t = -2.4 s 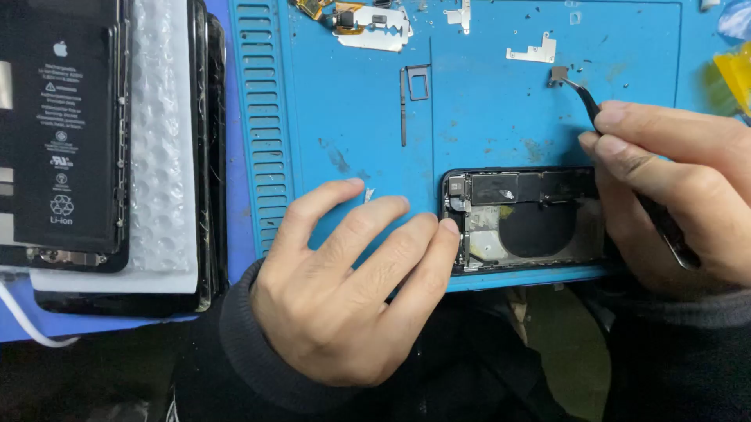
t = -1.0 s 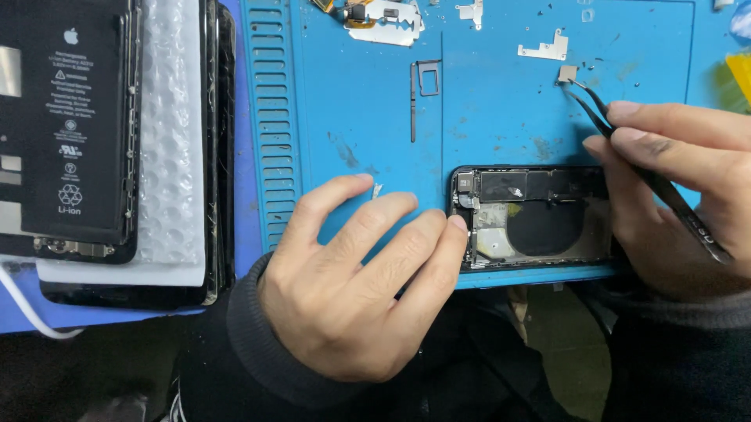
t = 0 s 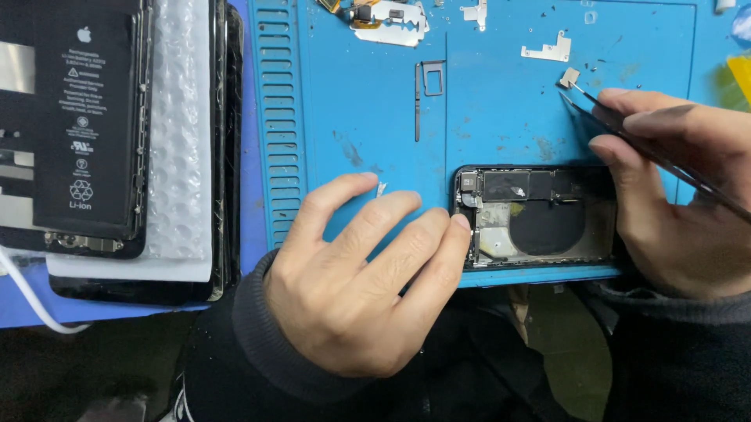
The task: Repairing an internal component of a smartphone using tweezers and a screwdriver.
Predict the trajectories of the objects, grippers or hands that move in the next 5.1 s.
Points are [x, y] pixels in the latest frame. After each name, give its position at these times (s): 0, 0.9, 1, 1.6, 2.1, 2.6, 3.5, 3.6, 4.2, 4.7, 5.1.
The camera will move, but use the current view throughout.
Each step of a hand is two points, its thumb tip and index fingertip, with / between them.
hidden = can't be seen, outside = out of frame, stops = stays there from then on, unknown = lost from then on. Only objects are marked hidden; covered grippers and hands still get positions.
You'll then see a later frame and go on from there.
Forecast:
black curved tweezers: [657, 158] [658, 164] [657, 165] [714, 122] [628, 258] [564, 278] [559, 288] [557, 288] [555, 287] [553, 284] [584, 252]
left hand: [445, 260]/[454, 220] [443, 258]/[451, 221] [442, 257]/[451, 222] [444, 253]/[447, 222] [424, 266]/[426, 235] [403, 265]/[411, 232] [396, 272]/[403, 242] [397, 273]/[404, 243] [397, 268]/[402, 242] [397, 265]/[404, 237] [397, 266]/[405, 235]
right hand: [600, 136]/[644, 111] [591, 141]/[643, 104] [590, 143]/[640, 104] [670, 136]/[689, 107] [605, 273]/[640, 230] [577, 289]/[579, 264] [562, 288]/[538, 251] [559, 293]/[539, 255] [553, 296]/[535, 254] [552, 297]/[536, 256] [581, 263]/[602, 244]

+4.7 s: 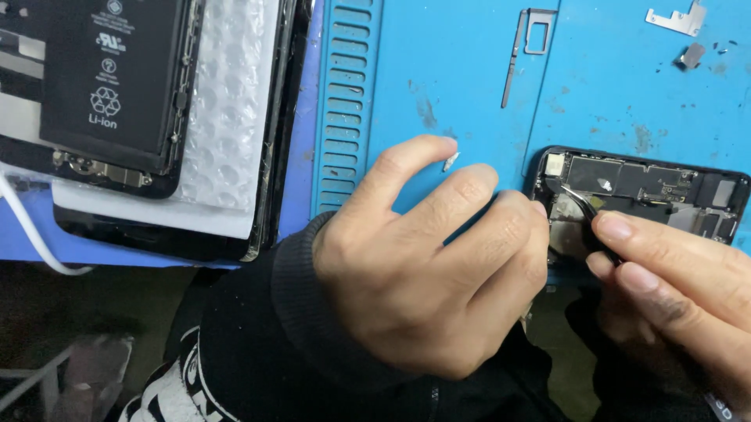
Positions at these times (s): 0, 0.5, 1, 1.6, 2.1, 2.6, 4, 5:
black curved tweezers: [640, 295] [661, 260] [648, 297] [652, 298] [651, 268] [688, 271] [626, 242] [710, 255]
camera module with flex cable: [554, 165] [554, 165] [554, 165] [554, 165] [554, 165] [554, 165] [564, 160] [626, 157]
left hand: [487, 256]/[504, 223] [492, 258]/[510, 222] [492, 263]/[510, 224] [491, 268]/[509, 231] [493, 265]/[512, 226] [503, 280]/[505, 245] [477, 274]/[492, 239] [475, 286]/[482, 251]
right hand: [629, 307]/[631, 262] [650, 270]/[694, 256] [614, 284]/[641, 252] [658, 302]/[638, 258] [621, 261]/[680, 250] [613, 219]/[657, 169] [568, 201]/[589, 174] [637, 199]/[663, 186]

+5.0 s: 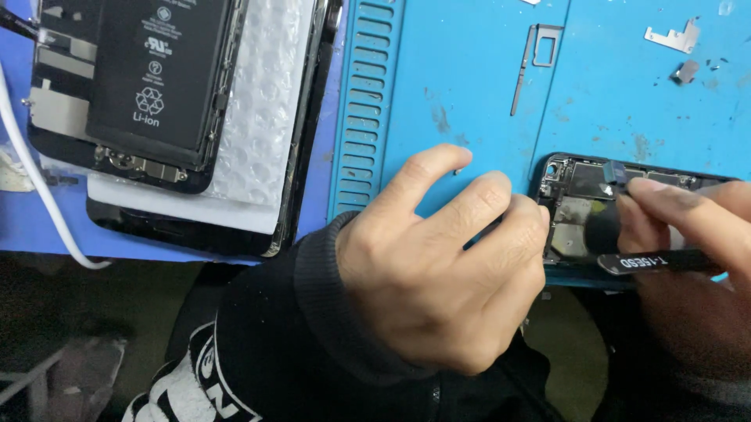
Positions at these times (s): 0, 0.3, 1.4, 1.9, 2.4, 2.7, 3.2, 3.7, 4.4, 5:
black curved tweezers: [692, 260] [739, 273] outside outside outside outside outside [716, 162] [628, 140] [578, 166]
camera module with flex cable: [615, 173] [674, 176] [723, 158] [744, 133] [682, 129] [673, 93] [694, 107] [649, 73] [563, 55] [545, 62]
left hand: [488, 277]/[493, 245] [522, 266]/[520, 233] [556, 259]/[582, 226] [550, 261]/[576, 227] [545, 267]/[563, 233] [550, 268]/[560, 237] [545, 267]/[541, 248] [546, 266]/[548, 239] [528, 273]/[521, 254] [526, 282]/[523, 249]
right hand: [626, 211]/[649, 199] [662, 227]/[705, 190] [721, 190]/outside [744, 171]/outside [695, 163]/[742, 143] [700, 139]/[720, 127] [721, 138]/outside [709, 137]/[705, 116] [631, 95]/[622, 74] [565, 133]/[560, 103]

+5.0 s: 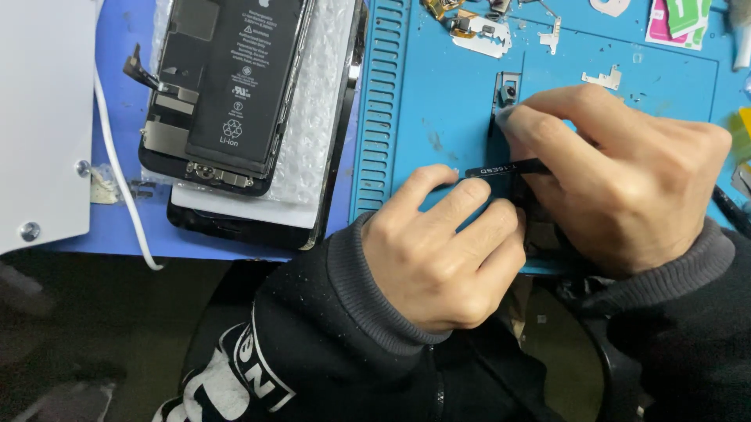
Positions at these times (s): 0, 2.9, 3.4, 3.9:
black curved tweezers: [540, 166] hidden [613, 252] [606, 253]
left hand: [507, 256]/[503, 230] [500, 207]/[512, 203] stops

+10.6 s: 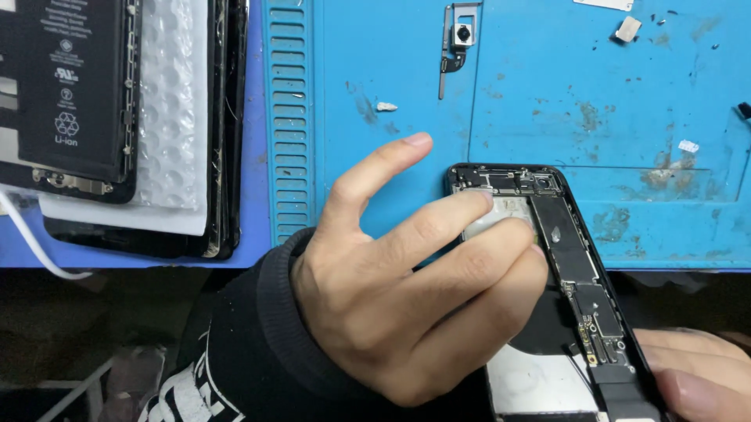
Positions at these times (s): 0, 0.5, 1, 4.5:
black curved tweezers: hidden hidden [702, 224] [694, 161]
opened smartphone chassis: [557, 305] [552, 307] [556, 315] [590, 276]
left hand: [496, 272]/[530, 254] [497, 264]/[529, 254] [490, 285]/[520, 275] [517, 267]/[557, 247]

